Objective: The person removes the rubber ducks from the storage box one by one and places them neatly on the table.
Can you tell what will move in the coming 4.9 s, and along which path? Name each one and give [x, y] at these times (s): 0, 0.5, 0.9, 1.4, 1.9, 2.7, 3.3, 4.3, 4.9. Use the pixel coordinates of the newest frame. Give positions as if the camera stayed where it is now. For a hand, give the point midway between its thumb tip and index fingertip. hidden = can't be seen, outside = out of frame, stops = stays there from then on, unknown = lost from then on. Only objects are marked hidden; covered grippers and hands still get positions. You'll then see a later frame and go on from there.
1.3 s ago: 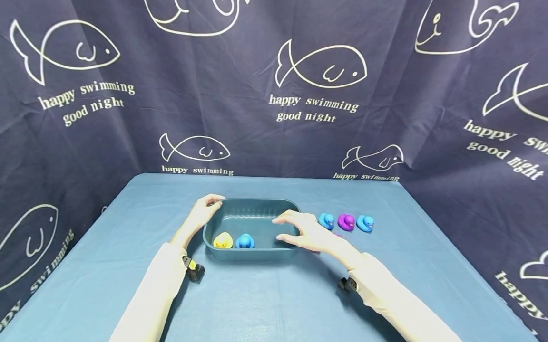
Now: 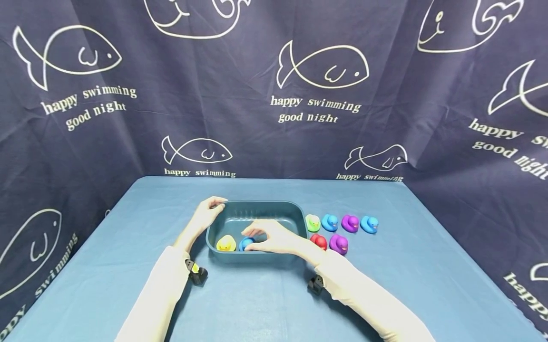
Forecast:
blue rubber duck: [247, 245] [247, 245] [249, 244] [250, 245] [251, 244] [256, 234] [268, 230] [295, 228] [312, 227]
right hand: [249, 243] [250, 246] [252, 243] [252, 245] [253, 245] [259, 233] [270, 230] [299, 229] [317, 227]

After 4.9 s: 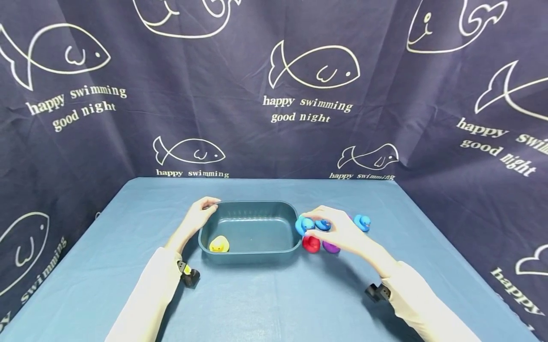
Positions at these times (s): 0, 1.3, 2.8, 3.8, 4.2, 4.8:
blue rubber duck: [305, 226] [339, 229] [350, 241] stops
right hand: [310, 226] [348, 230] [358, 242] [359, 235] [347, 230] [323, 225]

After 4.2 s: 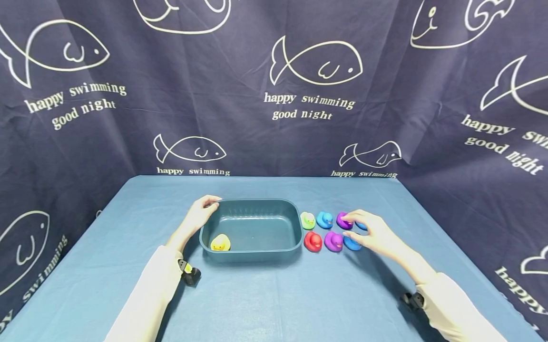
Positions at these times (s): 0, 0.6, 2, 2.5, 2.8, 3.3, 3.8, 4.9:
right hand: [349, 229] [325, 224] [252, 230] [242, 234] [233, 237] [227, 240] [225, 246] [233, 244]

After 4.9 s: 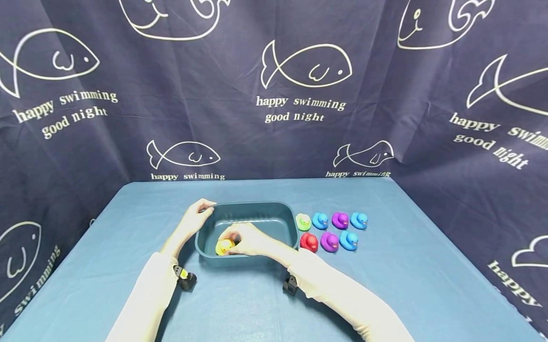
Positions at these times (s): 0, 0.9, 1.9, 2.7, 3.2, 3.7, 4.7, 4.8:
yellow rubber duck: [225, 247] [230, 239] [256, 234] [277, 229] [289, 226] [301, 225] [322, 230] [325, 230]
right hand: [228, 248] [231, 239] [260, 235] [281, 229] [295, 227] [307, 226] [331, 230] [333, 230]

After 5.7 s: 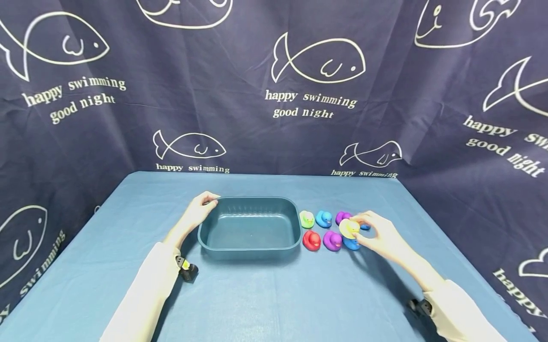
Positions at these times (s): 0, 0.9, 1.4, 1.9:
yellow rubber duck: [349, 229] [369, 232] [373, 240] [371, 241]
right hand: [359, 229] [379, 232] [382, 238] [380, 241]

